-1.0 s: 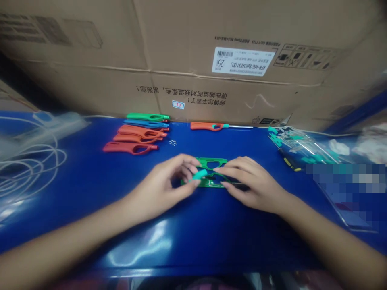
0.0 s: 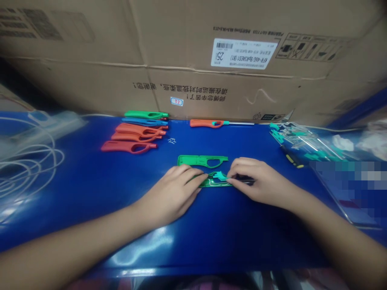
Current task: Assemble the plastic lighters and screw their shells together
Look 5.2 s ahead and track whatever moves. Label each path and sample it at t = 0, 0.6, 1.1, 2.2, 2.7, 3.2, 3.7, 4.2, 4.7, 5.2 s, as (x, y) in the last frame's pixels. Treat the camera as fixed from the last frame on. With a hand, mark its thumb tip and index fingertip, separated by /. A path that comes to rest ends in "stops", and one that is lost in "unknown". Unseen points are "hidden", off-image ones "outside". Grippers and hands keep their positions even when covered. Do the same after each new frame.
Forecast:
green lighter body with metal nozzle: (214, 182) (217, 188) (216, 189) (213, 190) stops
teal plastic trigger: (220, 176) (220, 180) (220, 183) (218, 185) (219, 184) (218, 193) (217, 203) (217, 203) (218, 207) (215, 188)
left hand: (200, 190)/(210, 178) (194, 199)/(210, 184) (195, 199)/(212, 185) (202, 196)/(210, 188) (202, 195)/(210, 186) (199, 195)/(209, 185) stops
right hand: (230, 180)/(229, 183) (231, 183)/(230, 186) (231, 185)/(229, 190) (229, 187)/(226, 191) (229, 186)/(227, 188) (229, 192)/(227, 196) (229, 202)/(227, 206) (230, 203)/(229, 209) (231, 208)/(229, 211) (227, 190)/(225, 194)

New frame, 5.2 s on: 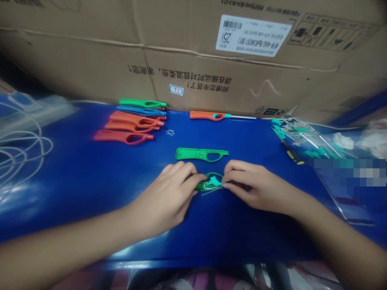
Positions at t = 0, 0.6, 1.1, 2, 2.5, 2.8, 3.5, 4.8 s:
green lighter body with metal nozzle: (210, 184) (210, 184) (208, 184) (209, 184) (211, 184) (211, 185) (220, 177) (223, 180)
left hand: (195, 188)/(208, 180) (197, 189)/(207, 182) (195, 189)/(208, 177) (202, 195)/(213, 178) (206, 189)/(203, 186) (207, 187)/(203, 184) (209, 210)/(218, 184) (209, 215)/(217, 188)
right hand: (227, 185)/(225, 189) (227, 187)/(220, 189) (226, 188)/(219, 188) (220, 189)/(217, 184) (217, 192)/(212, 178) (216, 192)/(209, 179) (222, 180)/(216, 170) (302, 145)/(297, 140)

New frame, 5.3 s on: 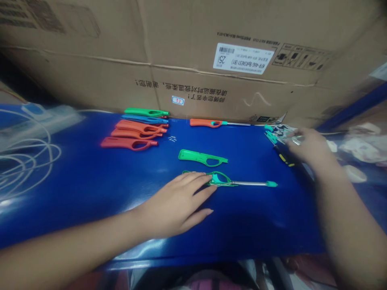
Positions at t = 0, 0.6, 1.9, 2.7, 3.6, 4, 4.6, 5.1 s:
green lighter body with metal nozzle: (222, 180) (218, 179) (212, 180) (215, 178) stops
clear lighter fuel tank: (296, 141) (226, 180) (197, 177) stops
left hand: (211, 211)/(218, 189) (212, 203)/(219, 181) (202, 180)/(205, 173) (202, 180)/(208, 171) (204, 181)/(210, 174) stops
right hand: (285, 140)/(288, 139) (224, 185)/(223, 182) (218, 186)/(217, 186) (220, 180)/(223, 184) (218, 174)/(221, 179) stops

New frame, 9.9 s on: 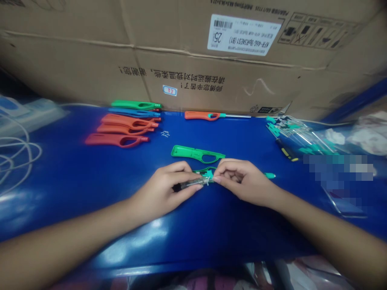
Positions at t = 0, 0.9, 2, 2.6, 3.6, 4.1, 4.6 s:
clear lighter fuel tank: (192, 183) (191, 182) (191, 182) (192, 182) (192, 182) (193, 183) (189, 174)
left hand: (199, 188)/(208, 180) (200, 186)/(207, 179) (200, 186)/(208, 178) (201, 186)/(212, 177) (201, 185)/(210, 177) (201, 187)/(210, 178) (195, 179)/(200, 170)
right hand: (213, 179)/(216, 183) (214, 179)/(215, 182) (213, 179)/(215, 183) (212, 179)/(213, 184) (212, 179)/(212, 183) (212, 181)/(212, 184) (220, 176)/(211, 159)

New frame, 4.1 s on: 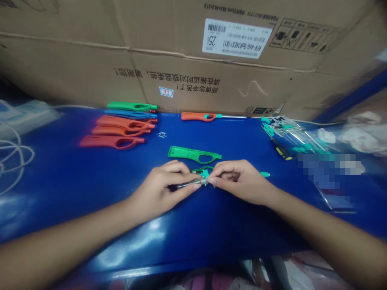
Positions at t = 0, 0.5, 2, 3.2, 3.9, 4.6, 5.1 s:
green lighter body with metal nozzle: (205, 174) (207, 177) (199, 178) (200, 178) (199, 181) (204, 184) (201, 184)
clear lighter fuel tank: (189, 183) (186, 175) (184, 178) (187, 179) (187, 182) stops
left hand: (197, 187)/(206, 178) (192, 180)/(196, 171) (186, 182)/(188, 181) (186, 183)/(188, 184) (186, 183)/(185, 184) (190, 189)/(190, 186) (191, 189)/(191, 187)
right hand: (208, 181)/(209, 184) (216, 176)/(208, 160) (212, 197)/(195, 180) (215, 198)/(196, 180) (214, 206)/(194, 185) (210, 189)/(204, 184) (215, 191)/(199, 185)

